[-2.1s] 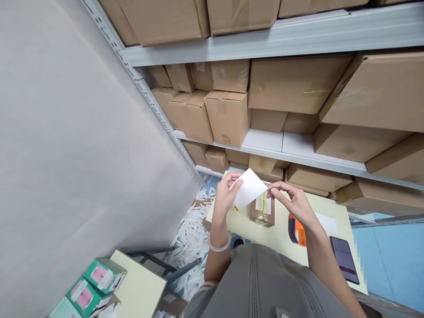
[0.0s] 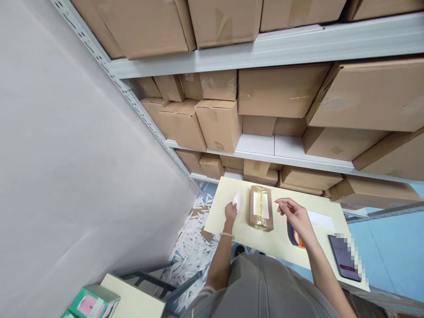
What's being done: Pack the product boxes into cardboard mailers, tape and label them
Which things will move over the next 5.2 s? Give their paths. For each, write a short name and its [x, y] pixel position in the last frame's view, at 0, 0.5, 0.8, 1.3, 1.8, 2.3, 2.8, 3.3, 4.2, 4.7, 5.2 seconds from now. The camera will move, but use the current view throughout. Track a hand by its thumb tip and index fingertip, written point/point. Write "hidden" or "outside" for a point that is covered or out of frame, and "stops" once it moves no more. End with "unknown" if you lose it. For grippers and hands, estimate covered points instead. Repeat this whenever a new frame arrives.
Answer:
white adhesive shipping label: [237, 201] [250, 184] [248, 194] [252, 197] [255, 197] [264, 200] [269, 207] [268, 213] [179, 214] outside outside
label backing paper: hidden hidden hidden hidden hidden hidden hidden hidden [223, 199] [180, 201] [142, 262]
left hand: [244, 200]/[241, 207] [248, 191]/[249, 192] [243, 200]/[244, 196] [248, 202]/[248, 194] [252, 202]/[253, 195] [252, 198]/[241, 178] [269, 206]/[273, 193] [267, 205]/[268, 203] [150, 228]/[157, 229] outside outside
right hand: [279, 203]/[276, 204] [287, 184]/[277, 181] [279, 190]/[275, 195] [284, 198]/[280, 203] [288, 197]/[283, 204] [283, 193]/[282, 200] [274, 201]/[271, 204] [272, 208]/[269, 210] [246, 187]/[246, 190] [179, 192]/[183, 193] [157, 221]/[150, 214]

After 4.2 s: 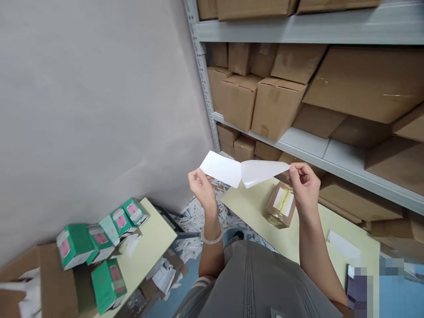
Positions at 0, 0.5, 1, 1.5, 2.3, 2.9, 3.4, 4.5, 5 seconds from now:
white adhesive shipping label: [221, 169] [149, 212] [123, 245] [156, 211] [257, 168] [308, 193] [294, 192] [286, 200] [287, 198]
label backing paper: [262, 171] [222, 161] [178, 195] hidden hidden hidden hidden hidden hidden
left hand: [200, 168]/[201, 173] [124, 225]/[129, 227] [91, 269]/[100, 268] [137, 218]/[145, 220] [238, 168]/[241, 162] [301, 178]/[302, 173] [292, 180]/[295, 178] [285, 191]/[287, 190] [292, 190]/[297, 183]
right hand: [292, 168]/[289, 171] [224, 153]/[225, 156] [196, 171]/[192, 164] [168, 223]/[158, 215] [267, 177]/[263, 171] [321, 204]/[321, 206] unknown

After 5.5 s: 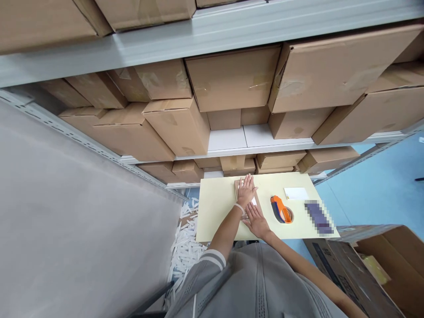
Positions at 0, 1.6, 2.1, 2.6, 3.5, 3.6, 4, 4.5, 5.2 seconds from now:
white adhesive shipping label: [249, 194] [235, 218] [234, 208] [257, 211] outside outside outside outside hidden
small taped cardboard mailer: [247, 199] [239, 217] [239, 207] [258, 206] outside outside outside outside hidden
left hand: [255, 188]/[253, 178] [218, 221]/[218, 216] [209, 213]/[209, 204] [227, 213]/[228, 205] outside outside outside outside outside
right hand: [243, 220]/[245, 207] [250, 215]/[253, 213] [255, 206]/[255, 203] [295, 227]/[290, 214] outside outside outside outside outside

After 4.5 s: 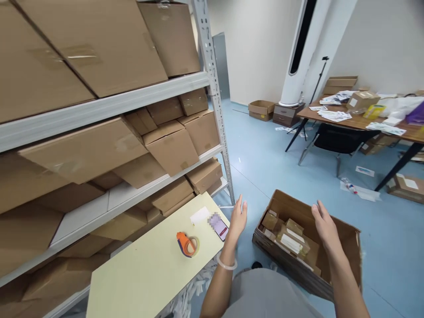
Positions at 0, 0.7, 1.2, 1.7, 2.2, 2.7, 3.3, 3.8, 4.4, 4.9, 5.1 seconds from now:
green product box: hidden hidden hidden hidden hidden hidden hidden hidden outside outside [96, 310]
left hand: [246, 202]/[243, 196] outside unknown
right hand: [313, 206]/[318, 201] [279, 239]/[271, 217] outside unknown

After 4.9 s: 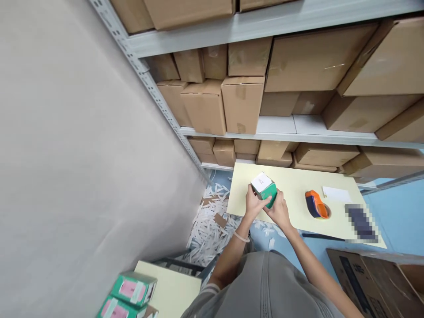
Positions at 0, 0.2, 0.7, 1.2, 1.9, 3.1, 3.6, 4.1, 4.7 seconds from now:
green product box: [264, 190] [271, 189] [270, 192] [267, 192] [268, 192] [270, 195] [266, 193] [264, 177] [276, 172]
pink thermos bottle: hidden hidden hidden hidden hidden hidden [268, 190] [292, 167] [306, 169]
left hand: [271, 198]/[258, 187] [272, 198]/[265, 184] [272, 203]/[266, 186] [257, 186]/[249, 182] [263, 190]/[270, 193] [274, 204]/[269, 184] [272, 201]/[266, 185] [269, 185]/[264, 171] [287, 187]/[275, 162]
right hand: [264, 202]/[271, 188] [270, 200]/[275, 189] [275, 198]/[274, 192] [275, 194]/[275, 188] [276, 197]/[270, 191] [271, 194]/[271, 185] [270, 195]/[268, 185] [300, 168]/[305, 157] [319, 163]/[326, 157]

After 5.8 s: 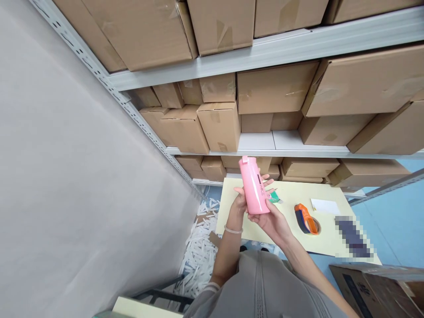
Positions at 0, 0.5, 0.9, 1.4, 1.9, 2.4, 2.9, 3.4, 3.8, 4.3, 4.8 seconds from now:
green product box: [272, 197] [272, 197] [272, 197] [272, 197] [272, 197] [272, 197] [272, 197] [272, 197] [264, 190] [252, 193] [243, 206]
pink thermos bottle: [254, 186] [259, 183] [261, 182] [262, 185] [251, 182] [266, 182] [280, 201] [290, 217] [293, 219] [289, 201] [266, 194]
left hand: [239, 183]/[261, 173] [259, 187]/[263, 182] [255, 180]/[265, 180] [251, 179]/[266, 181] [260, 184]/[259, 181] [275, 198]/[260, 186] [276, 216]/[271, 198] [267, 219]/[263, 198] [263, 206]/[261, 193] [257, 214]/[252, 200] [254, 224]/[247, 206]
right hand: [265, 199]/[251, 197] [264, 200]/[273, 190] [259, 202]/[276, 179] [259, 197]/[270, 174] [263, 199]/[272, 185] [263, 208]/[269, 196] [279, 203]/[290, 186] [290, 217]/[303, 208] [294, 219]/[306, 212] [289, 200]/[305, 194] [268, 196]/[280, 185]

